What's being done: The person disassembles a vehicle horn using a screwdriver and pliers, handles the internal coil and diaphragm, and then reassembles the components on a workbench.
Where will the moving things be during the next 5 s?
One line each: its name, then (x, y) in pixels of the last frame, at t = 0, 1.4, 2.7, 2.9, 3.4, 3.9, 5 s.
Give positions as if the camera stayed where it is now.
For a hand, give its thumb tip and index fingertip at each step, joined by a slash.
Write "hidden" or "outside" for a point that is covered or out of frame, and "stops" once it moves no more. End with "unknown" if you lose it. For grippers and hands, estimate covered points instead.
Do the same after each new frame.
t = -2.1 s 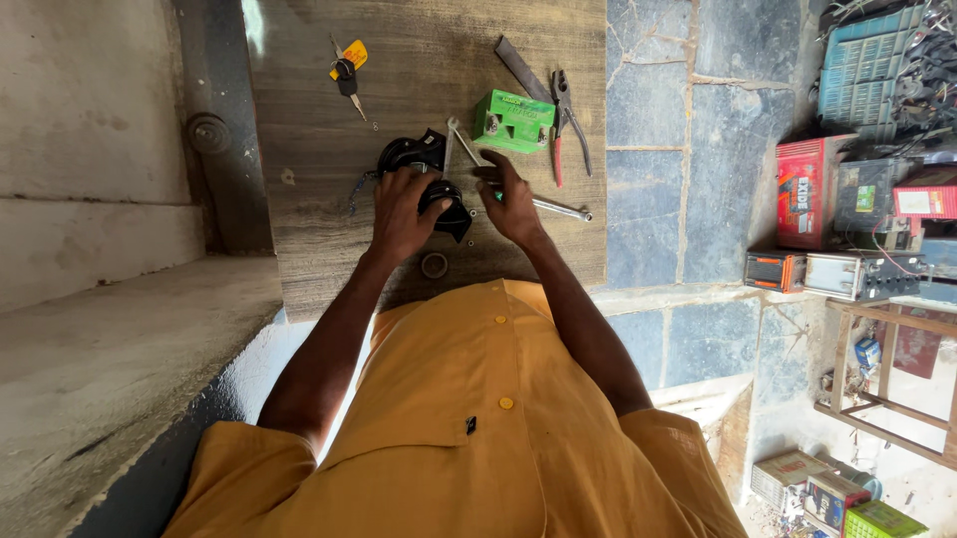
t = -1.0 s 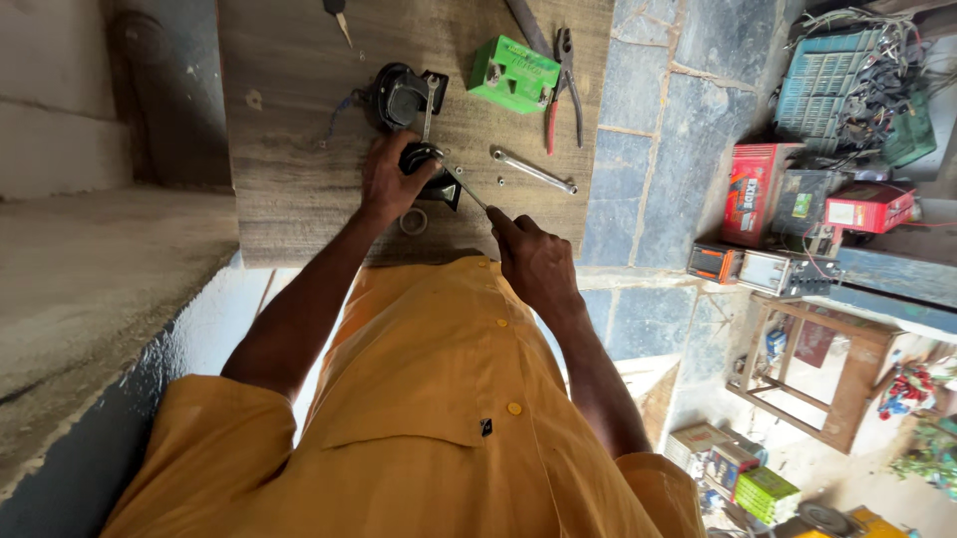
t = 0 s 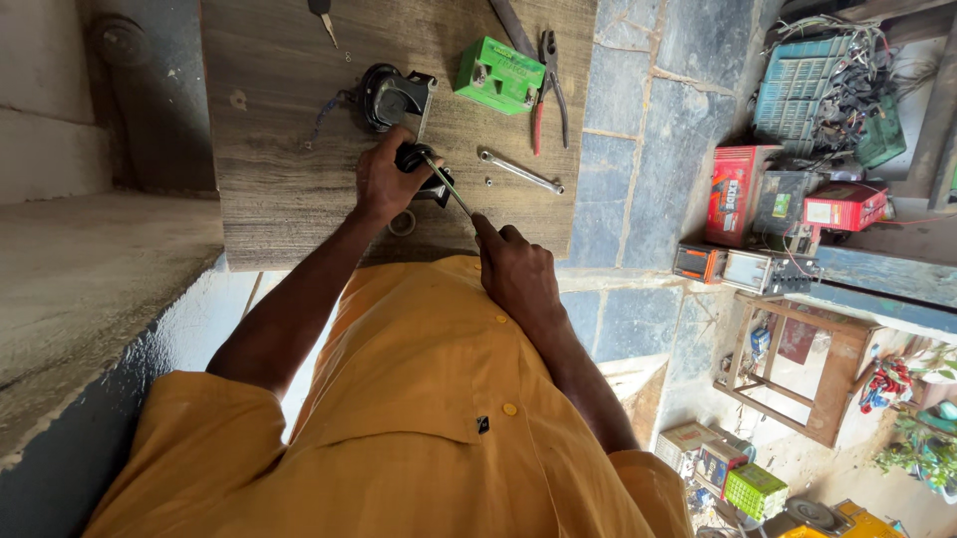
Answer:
green-handled screwdriver: (456, 197) (481, 203) (537, 173) (521, 177) (507, 176) (498, 173) (493, 179)
small combination spanner: (425, 114) (454, 122) (507, 173) (487, 173) (476, 177) stops
left hand: (441, 162)/(415, 149) (444, 164)/(424, 149) (428, 187)/(433, 149) (427, 192)/(435, 150) (418, 187)/(437, 159) (427, 194)/(437, 169) (433, 189)/(444, 163)
right hand: (480, 241)/(475, 214) (485, 235)/(478, 236) (517, 167)/(512, 170) (503, 170)/(499, 174) (489, 167)/(479, 174) (473, 168)/(470, 177) (465, 173)/(461, 175)

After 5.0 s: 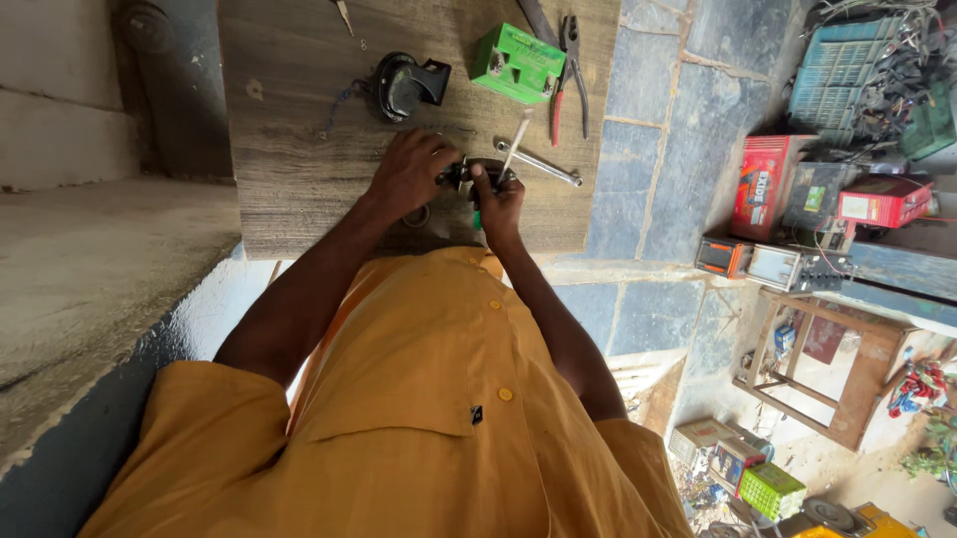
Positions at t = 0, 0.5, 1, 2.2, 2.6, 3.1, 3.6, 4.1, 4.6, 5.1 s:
black horn with brass-coloured back and blue wire: (447, 175) (448, 175) (449, 177) (457, 165) (456, 166) (457, 162) (445, 158) (429, 141) (437, 133) (437, 138)
green-handled screwdriver: (504, 170) (478, 167) (501, 165) (499, 147) (491, 146) (497, 140) (469, 143) (509, 197) (501, 178) (497, 177)
small combination spanner: (484, 166) (482, 167) (480, 169) hidden hidden hidden hidden (457, 97) (461, 86) (455, 88)
left hand: (443, 181)/(454, 154) (455, 191)/(454, 158) (452, 196)/(451, 157) (457, 185)/(457, 149) (464, 186)/(459, 154) (456, 179)/(457, 140) (449, 174)/(450, 145) (450, 156)/(431, 114) (459, 145)/(435, 117) (458, 150)/(432, 121)
right hand: (475, 164)/(471, 166) (470, 163)/(473, 162) (487, 160)/(467, 167) (477, 142)/(471, 158) (474, 146)/(475, 153) (478, 137)/(472, 149) (464, 145)/(466, 143) (500, 210)/(507, 177) (519, 216)/(511, 186) (524, 222)/(508, 187)

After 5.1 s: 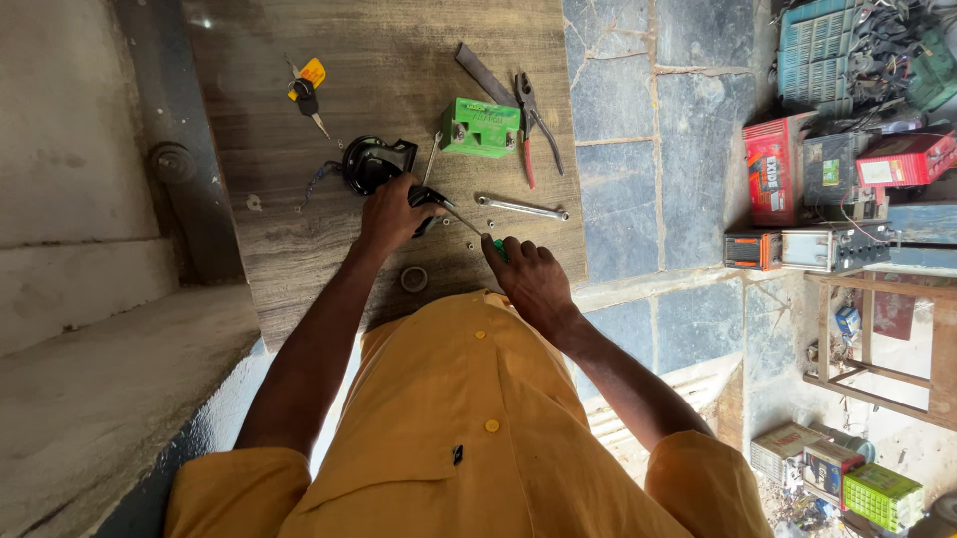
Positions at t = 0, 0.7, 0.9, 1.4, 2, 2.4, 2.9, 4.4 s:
black horn with brass-coloured back and blue wire: (425, 206) (423, 209) (425, 214) (422, 210) (421, 200) (451, 226) (470, 178) (495, 200)
green-handled screwdriver: (478, 232) (484, 225) (483, 227) (478, 230) (491, 196) (502, 257) stops
small combination spanner: (431, 160) (429, 163) (429, 165) (423, 162) (409, 145) (458, 192) (514, 188) (578, 239)
left hand: (444, 213)/(417, 192) (446, 216)/(416, 196) (445, 217)/(417, 197) (444, 213)/(418, 187) (434, 201)/(414, 178) (462, 249)/(453, 216) (473, 192)/(459, 155) (513, 236)/(484, 160)
right hand: (515, 266)/(492, 238) (521, 251)/(496, 231) (516, 246)/(496, 231) (493, 249)/(486, 231) (501, 225)/(506, 207) (454, 201)/(463, 202) (511, 178)/(491, 184) (570, 239)/(557, 225)

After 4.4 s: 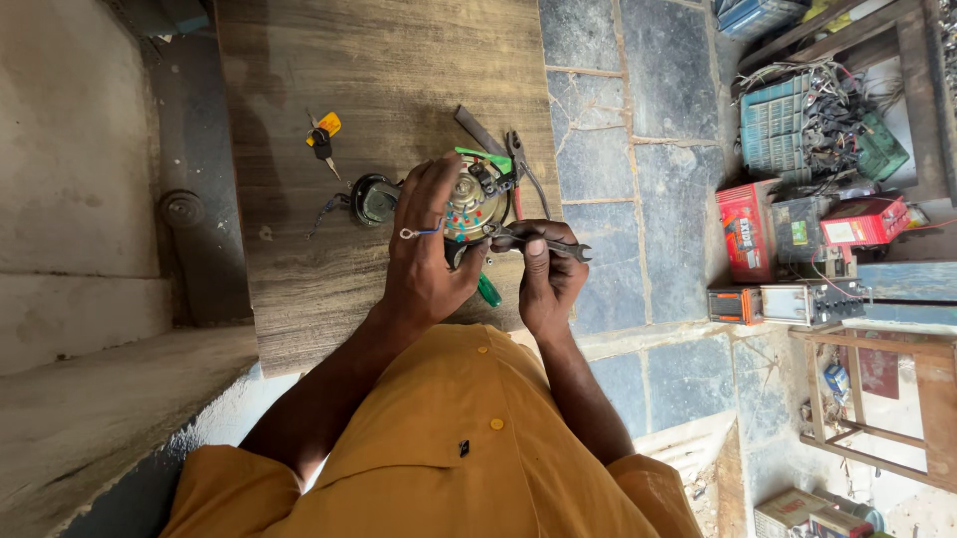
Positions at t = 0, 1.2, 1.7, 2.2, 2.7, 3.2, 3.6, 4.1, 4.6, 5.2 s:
black horn with brass-coloured back and blue wire: (467, 203) (462, 207) (458, 200) (450, 204) (443, 187) (472, 210) (465, 215) (454, 207) (467, 202) (475, 209)
small combination spanner: (541, 242) (525, 240) (489, 276) (483, 263) (536, 257) (533, 242) (523, 250) (489, 266) (546, 243) (517, 273)
left hand: (484, 238)/(456, 165) (475, 237)/(448, 163) (460, 235)/(445, 164) (464, 229)/(437, 164) (464, 218)/(434, 152) (483, 241)/(468, 168) (482, 244)/(460, 173) (464, 235)/(445, 169) (480, 232)/(462, 165) (482, 245)/(470, 175)
right hand: (534, 241)/(523, 232) (534, 241)/(508, 227) (478, 258)/(475, 239) (477, 257)/(473, 239) (529, 258)/(507, 258) (543, 245)/(518, 233) (519, 248)/(510, 241) (484, 252)/(482, 246) (565, 237)/(542, 231) (498, 266)/(510, 258)

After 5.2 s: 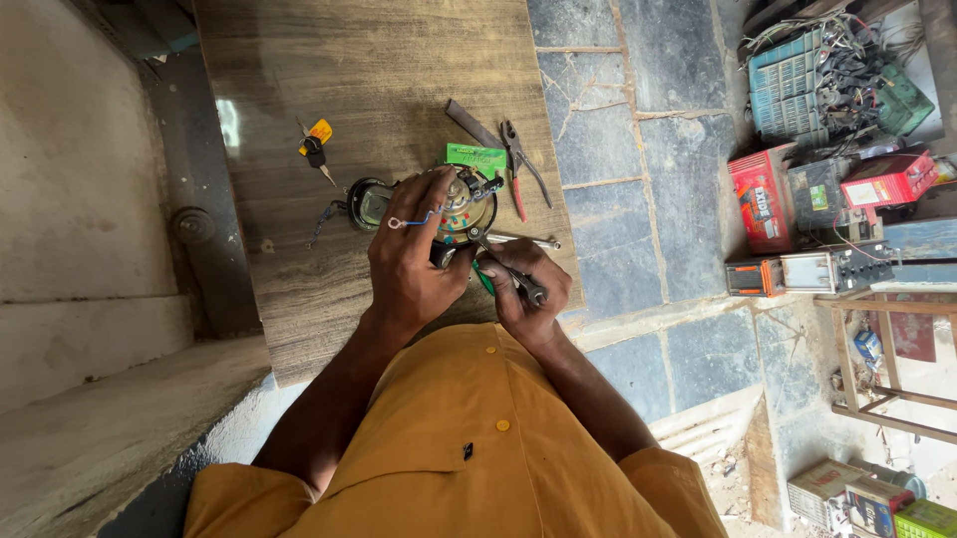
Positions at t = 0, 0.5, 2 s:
small combination spanner: (508, 267) (495, 277) (529, 251)
right hand: (488, 262)/(501, 253) (470, 256)/(483, 253) (515, 248)/(511, 243)

